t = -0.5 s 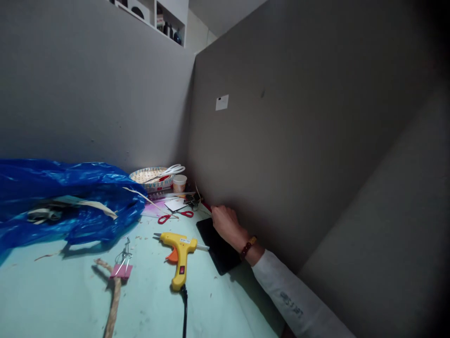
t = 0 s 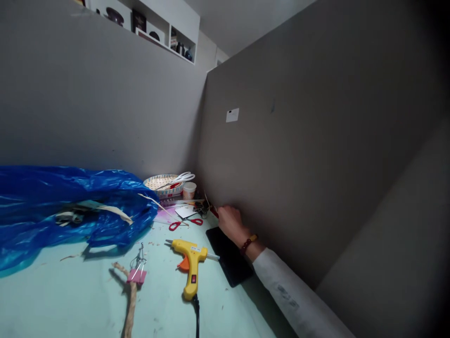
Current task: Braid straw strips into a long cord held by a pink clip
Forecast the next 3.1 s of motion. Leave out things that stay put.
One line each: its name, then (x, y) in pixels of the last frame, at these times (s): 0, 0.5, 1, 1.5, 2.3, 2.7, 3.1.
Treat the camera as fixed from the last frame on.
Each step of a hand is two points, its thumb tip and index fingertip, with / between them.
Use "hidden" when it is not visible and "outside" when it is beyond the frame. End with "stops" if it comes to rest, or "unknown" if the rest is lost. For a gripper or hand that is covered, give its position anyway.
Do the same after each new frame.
thin straw strip: (212, 207) (227, 324) outside outside outside outside hidden
right hand: (212, 221)/(215, 214) (187, 284)/(193, 289) outside outside outside outside unknown

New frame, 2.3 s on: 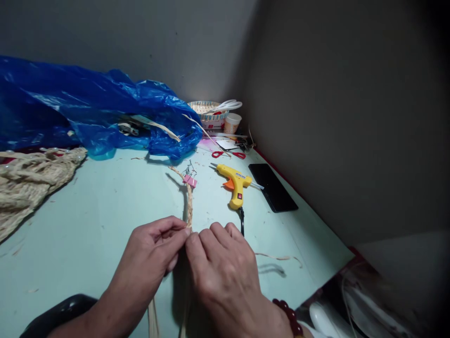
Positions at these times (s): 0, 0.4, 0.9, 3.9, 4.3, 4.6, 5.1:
braided straw cord: (189, 210) (192, 209) (190, 209) hidden hidden (181, 243) (187, 200)
wide straw husk strip: (160, 127) (160, 127) (160, 127) (150, 107) (135, 141) (191, 225) (195, 237)
right hand: (196, 240)/(190, 255) (183, 256)/(179, 258) unknown

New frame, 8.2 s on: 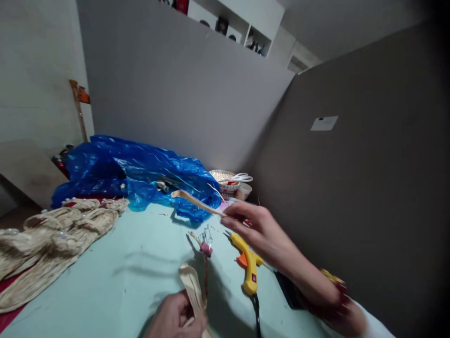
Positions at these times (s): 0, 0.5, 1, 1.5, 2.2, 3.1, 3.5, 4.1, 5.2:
wide straw husk strip: (195, 296) (195, 301) (196, 306) (210, 334) outside (217, 333) (210, 324) outside (219, 324)
narrow torn husk piece: (207, 207) (173, 177) (175, 181) (186, 187) stops
right hand: (224, 218)/(225, 228) (177, 187)/(179, 181) (178, 194)/(178, 187) outside (278, 308)/(270, 328) (226, 323)/outside outside (202, 337)/(197, 336) (203, 328)/outside

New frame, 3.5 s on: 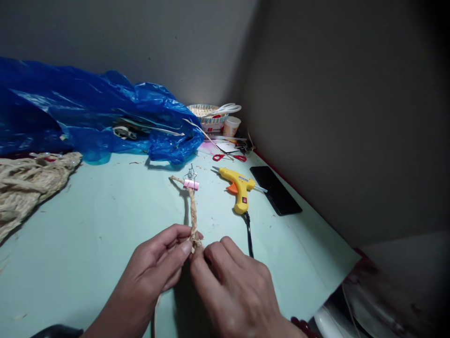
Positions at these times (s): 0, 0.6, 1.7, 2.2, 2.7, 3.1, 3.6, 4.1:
wide straw husk strip: (198, 247) (210, 292) (209, 244) (213, 243) (275, 322) (278, 326) hidden hidden
left hand: (198, 237)/(198, 235) (202, 240)/(197, 235) (184, 246)/(189, 247) (186, 243)/(183, 258) unknown
right hand: (201, 263)/(190, 262) (189, 260)/(185, 259) (193, 251)/(196, 259) (198, 247)/(200, 257) (194, 247)/(187, 262) (192, 247)/(189, 261) (198, 242)/(193, 262) (205, 242)/(205, 265)

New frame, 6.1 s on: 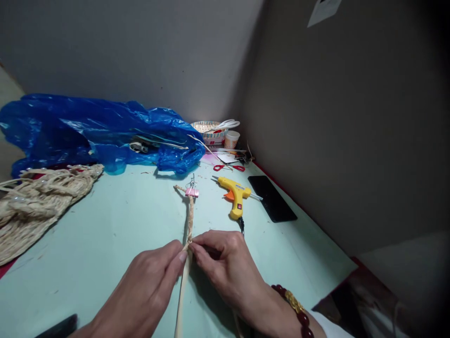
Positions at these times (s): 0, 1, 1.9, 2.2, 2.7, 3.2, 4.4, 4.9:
right hand: (195, 248)/(190, 268) (194, 242)/(193, 265) (199, 261)/(198, 275) (193, 283)/(181, 277) (182, 300)/(192, 295) (190, 254)/(189, 269) (190, 258)/(195, 285) (194, 255)/(185, 282)

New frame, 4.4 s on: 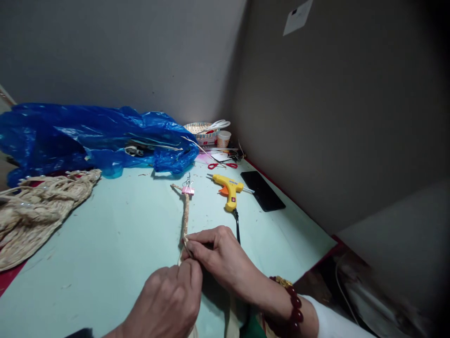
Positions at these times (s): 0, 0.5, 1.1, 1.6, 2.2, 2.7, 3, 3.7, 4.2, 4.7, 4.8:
left hand: (178, 279)/(190, 280) (193, 237)/(193, 240) (194, 242)/(190, 263) (193, 242)/(186, 266) (194, 247)/(185, 263) (191, 251)/(184, 272) (185, 252)/(180, 275) (187, 289)/(197, 292) (204, 245)/(199, 258) (194, 249)/(191, 268) (193, 247)/(190, 269)
right hand: (191, 245)/(197, 267) (194, 241)/(188, 264) (201, 247)/(205, 263) (204, 265)/(191, 267) (193, 258)/(193, 249) (191, 244)/(195, 265) (195, 246)/(203, 266) (189, 252)/(193, 271) (194, 248)/(189, 280) (204, 259)/(204, 273) (205, 263)/(201, 272)

